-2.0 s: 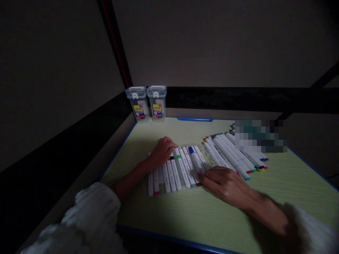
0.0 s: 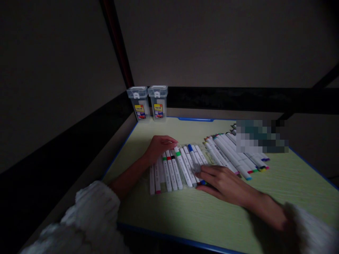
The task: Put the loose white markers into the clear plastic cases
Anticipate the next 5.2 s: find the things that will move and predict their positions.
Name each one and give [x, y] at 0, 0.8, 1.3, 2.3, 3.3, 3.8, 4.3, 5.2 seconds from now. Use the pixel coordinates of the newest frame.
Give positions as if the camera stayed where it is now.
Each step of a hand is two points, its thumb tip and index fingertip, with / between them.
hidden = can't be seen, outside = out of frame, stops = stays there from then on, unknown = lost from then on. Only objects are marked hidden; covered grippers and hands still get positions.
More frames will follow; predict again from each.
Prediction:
white marker with light green band: [183, 168] [162, 170] stops
white marker with pink end: [157, 176] [157, 176] [157, 176] [157, 176] [157, 176] [157, 176] [156, 172] [172, 169]
left hand: [177, 145]/[177, 143] [161, 149]/[161, 148] [161, 156]/[162, 151] [162, 164]/[163, 148] [163, 164]/[163, 149] [155, 149]/[155, 152] [156, 150]/[157, 152] [167, 148]/[164, 147]

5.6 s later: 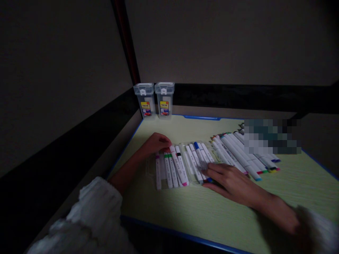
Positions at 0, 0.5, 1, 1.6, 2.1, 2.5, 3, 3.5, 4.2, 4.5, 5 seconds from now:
left hand: [171, 146]/[172, 147] [159, 143]/[158, 145] [157, 148]/[157, 150] [158, 150]/[158, 151] [158, 150]/[157, 153] [157, 151]/[157, 152] [157, 151]/[157, 150] [156, 150]/[157, 149] [157, 150]/[156, 149] [159, 149]/[159, 147] [162, 150]/[161, 150]

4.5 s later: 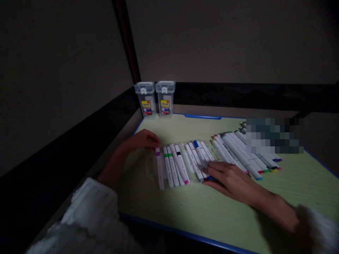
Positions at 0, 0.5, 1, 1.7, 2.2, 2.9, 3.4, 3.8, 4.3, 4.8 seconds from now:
white marker with blue cap: [202, 159] [202, 159] [202, 160] [202, 159] [203, 159] [204, 158] [198, 155] [190, 157] [187, 160] [161, 161]
left hand: [159, 147]/[159, 146] [162, 149]/[162, 148] [162, 160]/[162, 149] [163, 160]/[162, 148] [163, 160]/[162, 148] [165, 138]/[161, 139] [167, 135]/[165, 135] [177, 140]/[177, 139] [180, 141]/[175, 140] [161, 138]/[157, 137]
right hand: [205, 182]/[203, 175] [205, 183]/[203, 176] [204, 183]/[202, 175] [204, 182]/[202, 174] [205, 182]/[202, 175] [203, 177]/[204, 175] [208, 173]/[202, 174] [203, 180]/[194, 178] [198, 183]/[190, 179] [201, 183]/[193, 176]

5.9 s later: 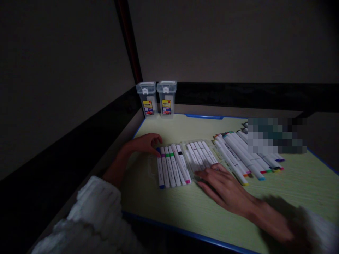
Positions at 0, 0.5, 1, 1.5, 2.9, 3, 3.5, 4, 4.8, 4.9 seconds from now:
white marker with pink end: [181, 164] [181, 164] [181, 164] [181, 164] [183, 164] [184, 164] [185, 162] [191, 160] stops
left hand: [160, 158]/[161, 145] [160, 162]/[163, 149] [160, 163]/[163, 149] [169, 146]/[170, 142] [173, 145]/[175, 146] [174, 144]/[176, 145] [180, 143]/[179, 143] [182, 143]/[186, 143] stops
right hand: [201, 183]/[194, 178] [201, 182]/[194, 179] [200, 183]/[194, 180] [198, 186]/[192, 183] [194, 184]/[191, 185] [194, 184]/[191, 185] [194, 183]/[192, 184] [198, 182]/[199, 185] [199, 182]/[194, 179] [200, 182]/[194, 178]

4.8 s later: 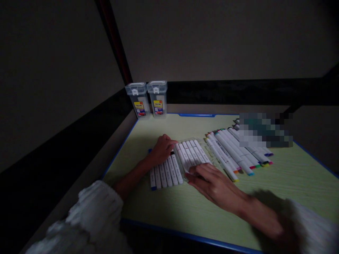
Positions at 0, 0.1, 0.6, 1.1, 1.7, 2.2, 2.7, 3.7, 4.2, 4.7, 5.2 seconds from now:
white marker with pink end: [183, 159] [182, 159] [182, 159] [183, 162] [181, 162] [177, 164] stops
clear flat plastic marker case: [180, 163] [180, 163] [180, 163] [180, 163] [178, 164] [172, 164] stops
white marker with green end: [186, 157] [186, 157] [186, 157] [186, 157] [186, 157] [186, 157] [186, 157] [182, 159] [196, 154] [207, 154] [208, 154]
left hand: [173, 145]/[178, 145] [173, 145]/[178, 144] [172, 144]/[179, 144] [170, 146]/[179, 147] [167, 148]/[178, 150] [172, 145]/[177, 143] [173, 145]/[178, 146] [181, 142]/[176, 140] [190, 137]/[190, 136] [184, 144]/[187, 143] [184, 142]/[188, 143]
right hand: [190, 182]/[186, 179] [191, 182]/[185, 179] [193, 183]/[181, 177] [193, 184]/[188, 176] [192, 183]/[188, 181] [188, 184]/[179, 180] [188, 183]/[180, 180] [188, 183]/[180, 176] [197, 181]/[192, 175] [204, 172]/[201, 173] [204, 179]/[200, 167]

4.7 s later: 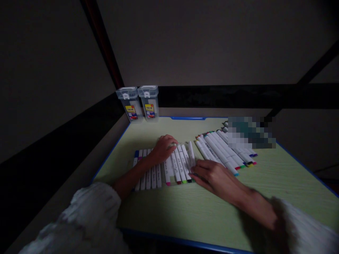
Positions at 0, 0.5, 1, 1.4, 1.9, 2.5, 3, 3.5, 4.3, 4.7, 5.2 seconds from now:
white marker with green end: [193, 157] [194, 157] [193, 157] [193, 157] [191, 157] [190, 157] [189, 157] [189, 158] [186, 160] stops
white marker with navy end: [184, 164] [184, 164] [184, 163] [183, 164] [175, 163] [170, 166] [171, 166] [170, 166] [171, 169] stops
left hand: [175, 147]/[178, 146] [175, 145]/[179, 146] [175, 148]/[179, 146] [178, 145]/[176, 143] [172, 141]/[169, 142] [168, 144]/[168, 145] [170, 154]/[167, 137] [170, 158]/[168, 145] [177, 155]/[179, 143] [177, 154]/[181, 146] [177, 154]/[180, 147]
right hand: [192, 175]/[190, 175] [192, 182]/[189, 170] [194, 182]/[190, 171] [193, 182]/[190, 171] [193, 182]/[191, 172] [193, 182]/[191, 173] [193, 182]/[192, 173] [193, 182]/[192, 174] [194, 182]/[191, 177] [193, 183]/[188, 180] [191, 184]/[187, 180]

